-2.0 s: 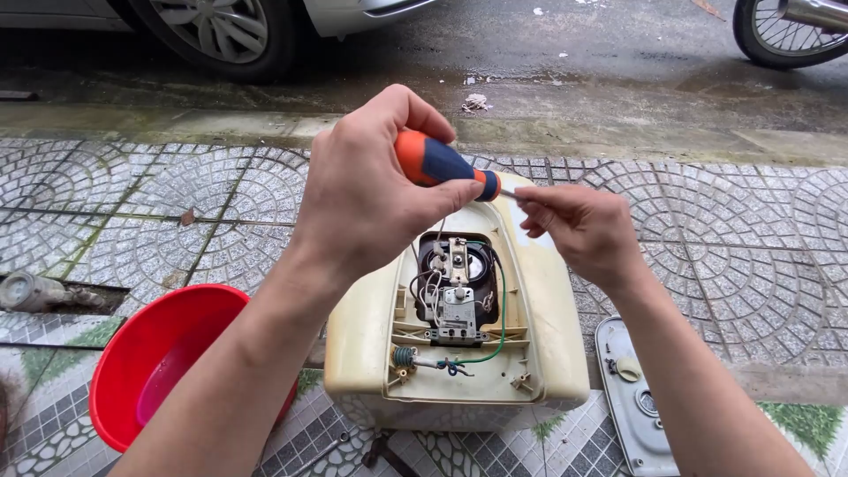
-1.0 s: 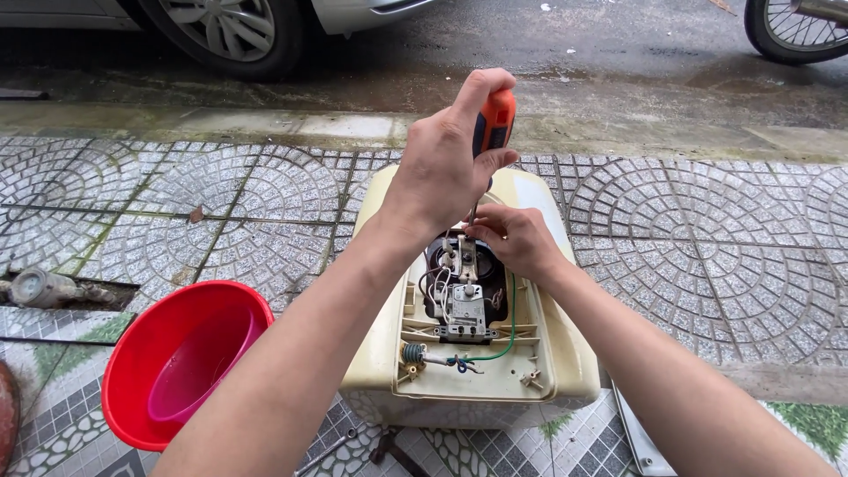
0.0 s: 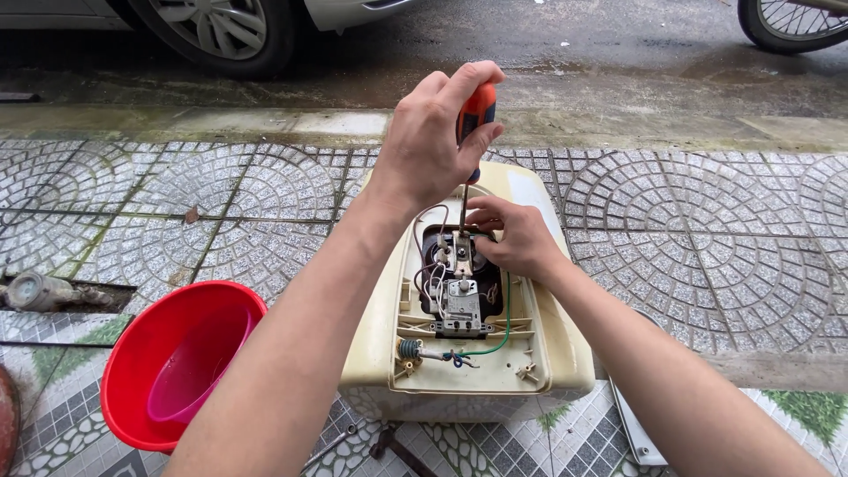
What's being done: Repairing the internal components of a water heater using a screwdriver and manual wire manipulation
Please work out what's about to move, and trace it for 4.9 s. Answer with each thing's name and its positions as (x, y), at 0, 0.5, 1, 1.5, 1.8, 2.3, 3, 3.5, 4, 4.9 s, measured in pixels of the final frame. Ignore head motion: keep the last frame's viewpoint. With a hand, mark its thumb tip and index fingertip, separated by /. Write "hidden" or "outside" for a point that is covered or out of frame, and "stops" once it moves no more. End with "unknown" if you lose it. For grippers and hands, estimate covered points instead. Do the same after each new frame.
orange and navy screwdriver: (470, 166) (452, 112) (466, 166) (496, 100) (478, 100) (457, 151) (468, 166) (462, 150) (471, 165) (468, 210)
left hand: (498, 130)/(496, 78) (468, 90)/(456, 78) (507, 80)/(493, 95) (516, 88)/(515, 66) (524, 52)/(496, 97) (477, 48)/(460, 87) (501, 75)/(485, 97) (485, 77)/(479, 85) (499, 29)/(477, 100) (495, 44)/(491, 99)
right hand: (480, 239)/(467, 207) (481, 236)/(477, 238) (476, 236)/(473, 234) (481, 237)/(472, 237) (479, 235)/(473, 235) (473, 229)/(466, 232) (474, 230)/(476, 235) (470, 228)/(472, 232) stops

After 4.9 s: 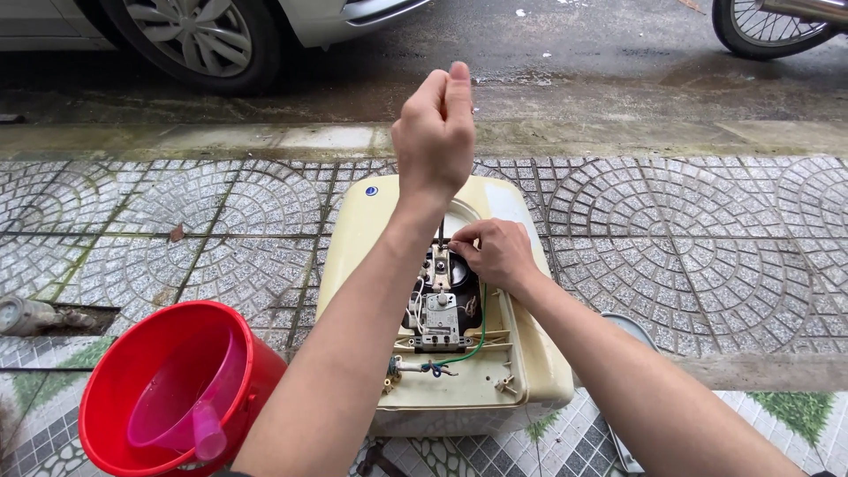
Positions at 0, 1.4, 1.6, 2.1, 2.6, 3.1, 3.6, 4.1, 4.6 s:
orange and navy screwdriver: (441, 228) (443, 185) (442, 180) (428, 120) (440, 172) (447, 186) (428, 169) (448, 115) (440, 175)
left hand: (459, 69)/(459, 119) (478, 80)/(458, 117) (488, 94)/(461, 120) (443, 70)/(436, 101) (448, 61)/(448, 103) (482, 60)/(455, 122) (436, 58)/(431, 100) (484, 62)/(464, 135) (463, 63)/(459, 97)
right hand: (454, 243)/(452, 242) (457, 244)/(462, 248) (457, 242)/(460, 247) (457, 240)/(460, 250) (458, 242)/(462, 255) (459, 243)/(473, 261) (455, 245)/(462, 254) (463, 243)/(473, 257) (470, 243)/(469, 256)

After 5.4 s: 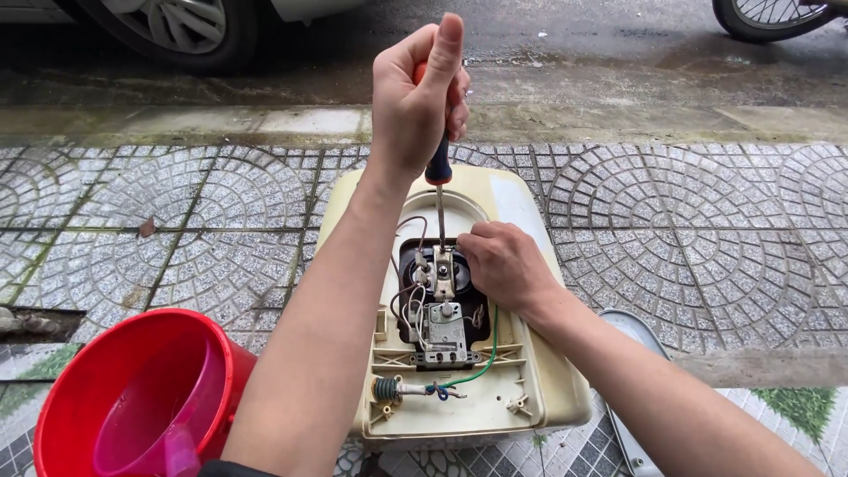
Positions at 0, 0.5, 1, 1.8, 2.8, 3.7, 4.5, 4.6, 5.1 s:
orange and navy screwdriver: (439, 163) (458, 183) (442, 168) (448, 233) (468, 165) (434, 181) (387, 181) stops
left hand: (457, 26)/(449, 85) (487, 50)/(499, 79) (450, 30)/(450, 72) (483, 57)/(492, 86) (514, 49)/(530, 64) (459, 68)/(444, 89) (371, 81)/(367, 108) (369, 83)/(364, 108) (381, 86)/(374, 107)
right hand: (470, 245)/(474, 261) (467, 245)/(476, 262) (467, 247)/(471, 260) (472, 248)/(476, 264) (471, 248)/(476, 264) (457, 251)/(445, 246) stops

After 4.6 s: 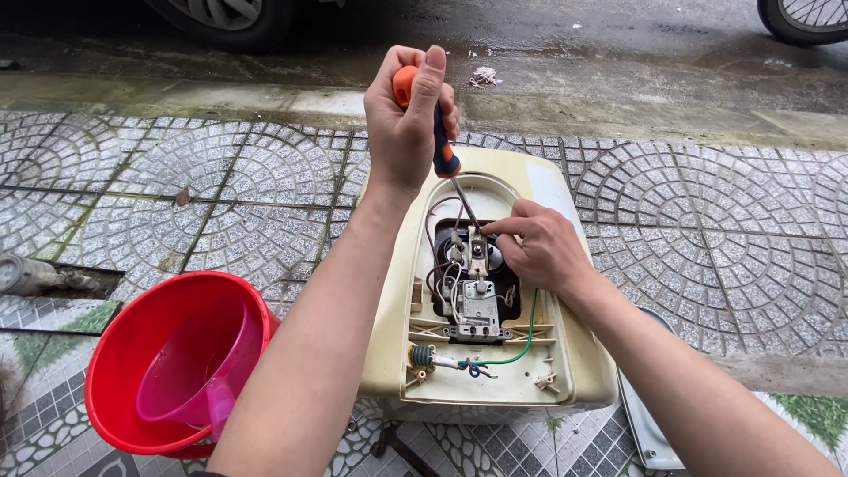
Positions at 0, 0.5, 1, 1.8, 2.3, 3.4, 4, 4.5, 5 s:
orange and navy screwdriver: (444, 154) (450, 154) (495, 148) (519, 139) (515, 132) (486, 163) (498, 144) (509, 157) (498, 170)
left hand: (440, 55)/(428, 81) (452, 58)/(438, 80) (552, 47)/(528, 65) (551, 100)/(553, 37) (533, 125)/(551, 48) (502, 124)/(504, 57) (532, 116)/(496, 57) (560, 135)/(539, 54) (553, 110)/(525, 67)
right hand: (505, 232)/(483, 229) (500, 239)/(484, 230) (483, 232)/(475, 223) (474, 228)/(478, 226) stops

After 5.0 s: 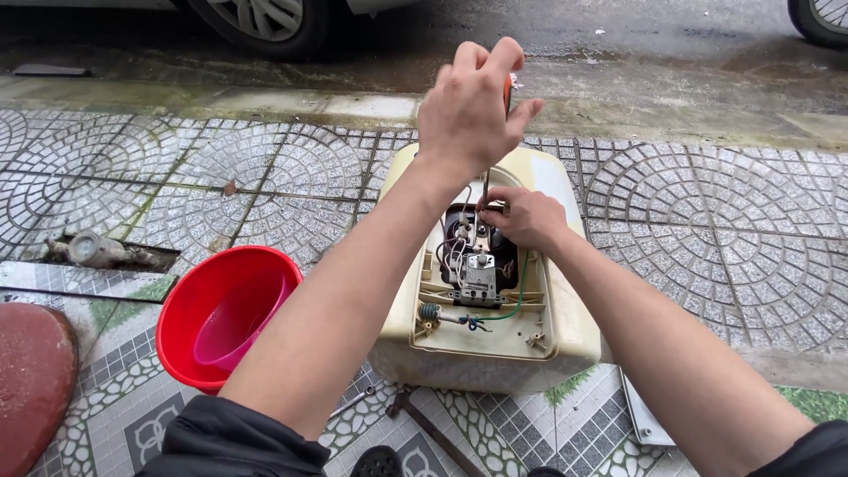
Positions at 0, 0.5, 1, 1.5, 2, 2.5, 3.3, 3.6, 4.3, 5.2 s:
orange and navy screwdriver: (493, 156) (488, 172) (500, 156) (496, 159) (493, 175) (491, 159) (503, 155) (504, 157) (514, 180) (508, 181)
left hand: (539, 107)/(514, 71) (514, 120)/(527, 66) (526, 109)/(537, 63) (545, 107)/(531, 65) (517, 111)/(535, 74) (511, 107)/(526, 74) (529, 109)/(516, 89) (586, 96)/(536, 78) (565, 153)/(529, 139) (523, 166)/(549, 118)
right hand: (478, 213)/(483, 210) (479, 213)/(486, 208) (480, 213)/(484, 210) (479, 214)/(489, 209) (480, 213)/(488, 211) (481, 214)/(488, 211) (482, 210)/(490, 209) (490, 212)/(487, 209) (485, 247)/(481, 246) (483, 246)/(481, 240)

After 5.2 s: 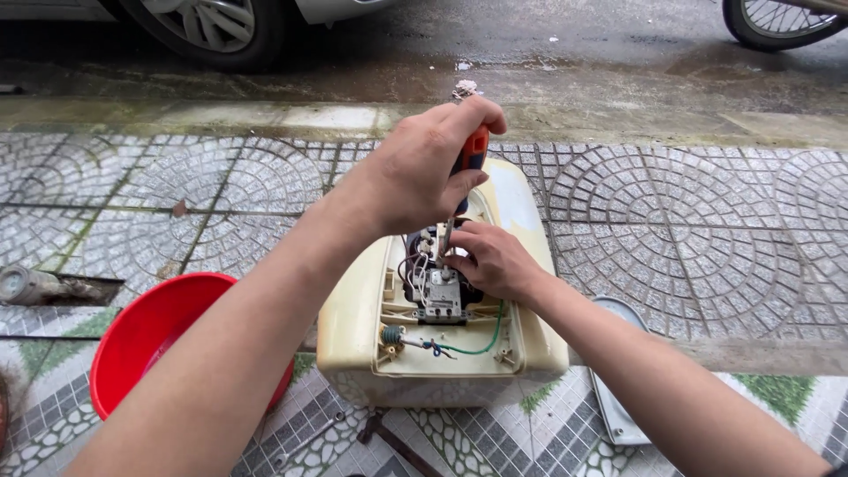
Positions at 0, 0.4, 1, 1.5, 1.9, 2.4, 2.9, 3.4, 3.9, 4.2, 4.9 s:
orange and navy screwdriver: (461, 196) (463, 199) (448, 197) (448, 199) (439, 200) (453, 209) (454, 208) (455, 201) (455, 201) (458, 203) (449, 199)
left hand: (475, 180)/(498, 130) (483, 184)/(494, 133) (463, 175)/(470, 125) (471, 174)/(471, 127) (457, 173)/(456, 126) (500, 178)/(492, 142) (464, 172)/(518, 125) (480, 173)/(497, 112) (485, 171)/(496, 116) (487, 175)/(501, 120) (471, 143)/(487, 102)
right hand: (445, 260)/(443, 254) (446, 260)/(446, 252) (442, 259)/(447, 247) (447, 259)/(456, 251) (445, 260)/(450, 251) (446, 259)/(453, 251) (444, 262)/(444, 252) (446, 259)/(452, 251) (443, 260)/(448, 251) (443, 260)/(444, 251) (463, 261)/(450, 253)

